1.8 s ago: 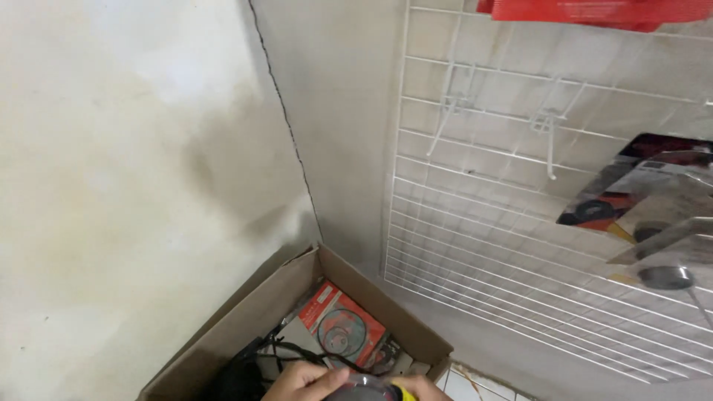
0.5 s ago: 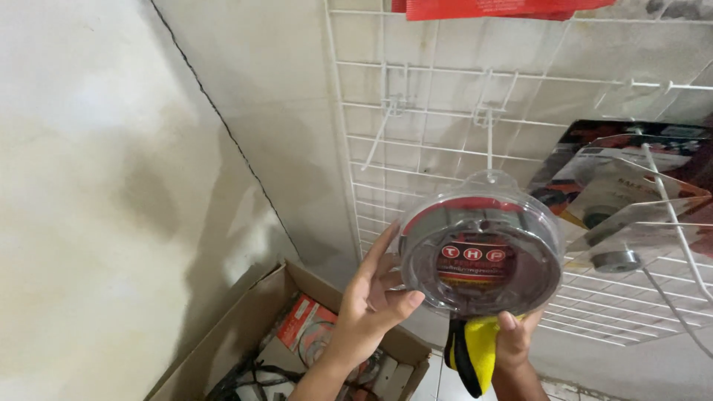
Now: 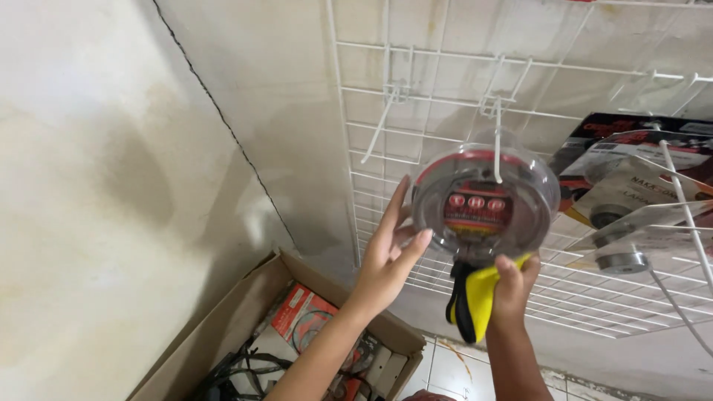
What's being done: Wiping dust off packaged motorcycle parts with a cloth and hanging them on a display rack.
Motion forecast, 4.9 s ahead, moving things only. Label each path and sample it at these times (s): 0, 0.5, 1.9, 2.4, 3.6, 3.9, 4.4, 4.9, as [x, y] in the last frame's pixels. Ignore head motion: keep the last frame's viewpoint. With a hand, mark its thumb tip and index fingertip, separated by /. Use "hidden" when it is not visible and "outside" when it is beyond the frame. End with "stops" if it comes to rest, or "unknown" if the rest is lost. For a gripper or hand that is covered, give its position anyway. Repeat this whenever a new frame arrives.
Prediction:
round clear plastic THP part package: [485, 204] [480, 167] hidden hidden hidden hidden hidden hidden
yellow cloth with black trim: [476, 299] [478, 258] [392, 326] [335, 331] [327, 338] [326, 344] [331, 346] [334, 348]
red carded part package with gray back: [271, 352] [271, 352] [271, 352] [284, 386] outside outside outside outside
left hand: [429, 235]/[405, 180] [428, 189]/[409, 145] [275, 336]/[286, 322] [290, 387]/[289, 382] outside/[265, 385] outside/[222, 371] outside/[243, 375] [245, 369]/[233, 346]
right hand: [499, 260]/[523, 241] [486, 222]/[517, 200] [383, 301]/[388, 278] [327, 321]/[307, 310] [317, 325]/[289, 320] [315, 329]/[282, 328] [318, 331]/[288, 330] [320, 335]/[290, 332]

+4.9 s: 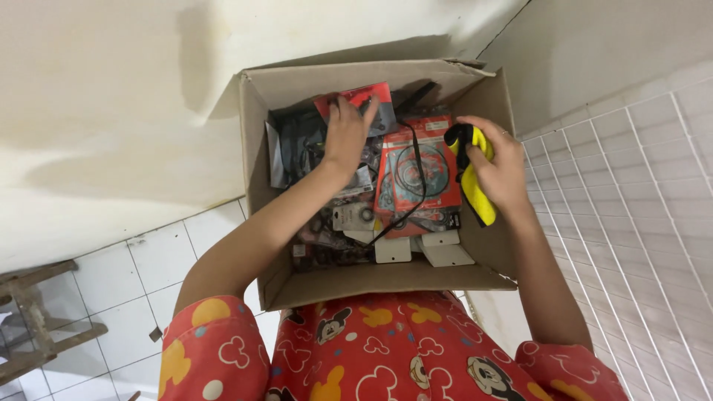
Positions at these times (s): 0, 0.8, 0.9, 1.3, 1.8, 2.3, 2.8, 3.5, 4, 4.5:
yellow cloth with black trim: [474, 173] [480, 174] [481, 173] [483, 172] [484, 170] [473, 173] [422, 188] [406, 185] [409, 145] [416, 156]
red carded part package with gray back: [356, 111] [370, 120] [375, 135] stops
small white and yellow bearing package: [354, 216] [354, 216] [354, 216] [362, 221] [370, 226] [380, 182] [393, 170] [366, 154] [348, 158] [340, 154]
left hand: [357, 120]/[371, 94] [362, 156]/[366, 157] [369, 196]/[368, 195] [372, 217]/[370, 209] [360, 229]/[373, 210] [369, 191]/[371, 177] [371, 149]/[394, 144] [326, 143]/[372, 118] [326, 155]/[328, 119] [322, 150]/[325, 117]
right hand: [473, 153]/[461, 123] [478, 155]/[467, 124] [479, 153]/[469, 124] [479, 153]/[470, 123] [481, 152]/[473, 121] [467, 143]/[479, 124] [392, 203]/[389, 196] [368, 200]/[360, 193] [350, 156]/[347, 153] [345, 155]/[339, 147]

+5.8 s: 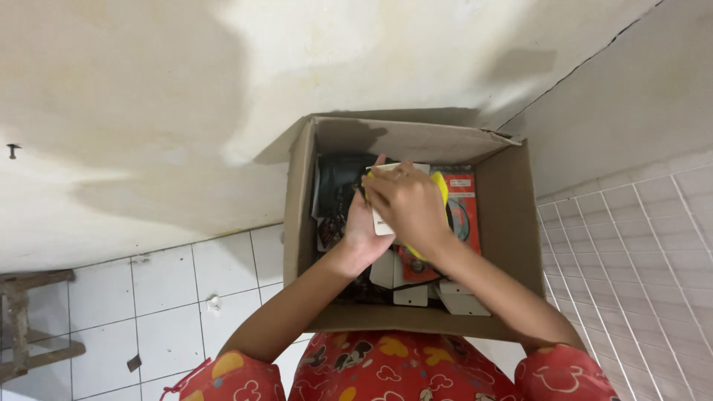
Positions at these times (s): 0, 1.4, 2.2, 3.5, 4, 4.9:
yellow cloth with black trim: [432, 200] [432, 206] [435, 204] [453, 200] [434, 225] [445, 242]
small white and yellow bearing package: [387, 199] [383, 192] [392, 196] [388, 198] [383, 190] [369, 190]
left hand: [362, 176]/[383, 160] [359, 172]/[371, 148] [364, 174]/[378, 153] [359, 172]/[377, 152] [358, 169]/[372, 149] [344, 174]/[356, 155]
right hand: [370, 187]/[369, 182] [373, 192]/[371, 186] [374, 188]/[374, 184] [392, 181]/[393, 179] [374, 202]/[378, 201] [389, 212]/[391, 206]

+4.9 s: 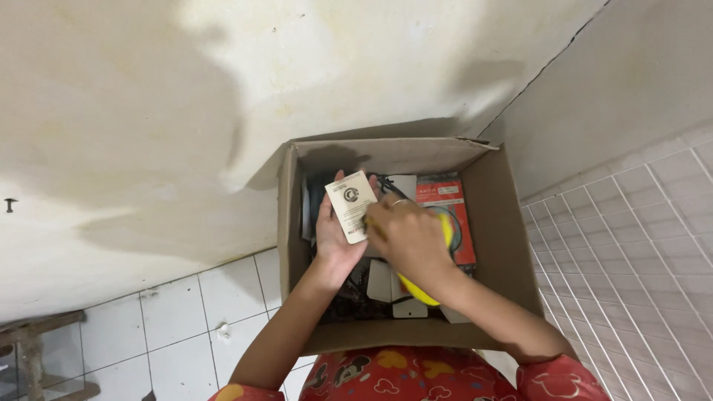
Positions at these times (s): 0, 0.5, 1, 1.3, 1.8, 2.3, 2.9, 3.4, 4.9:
yellow cloth with black trim: [429, 251] [423, 255] [431, 228] [430, 267] [414, 266] [420, 265] [419, 264] [425, 249] [412, 247]
small white and yellow bearing package: [354, 206] [362, 207] [388, 226] [373, 217] [362, 210] [368, 213] [352, 205] [375, 208] [375, 230]
left hand: [328, 193]/[338, 173] [335, 194]/[346, 175] [347, 196]/[367, 182] [351, 196]/[366, 177] [332, 189]/[350, 169] [343, 194]/[357, 175] [324, 190]/[335, 169] [357, 196]/[372, 198] [355, 203]/[376, 206]
right hand: [372, 226]/[374, 221] [363, 236]/[359, 233] [378, 204]/[379, 202] [383, 232]/[379, 227] [365, 237]/[364, 228] [376, 226]/[377, 219] [370, 237]/[369, 224] [400, 217]/[390, 198] [377, 213]/[371, 200]

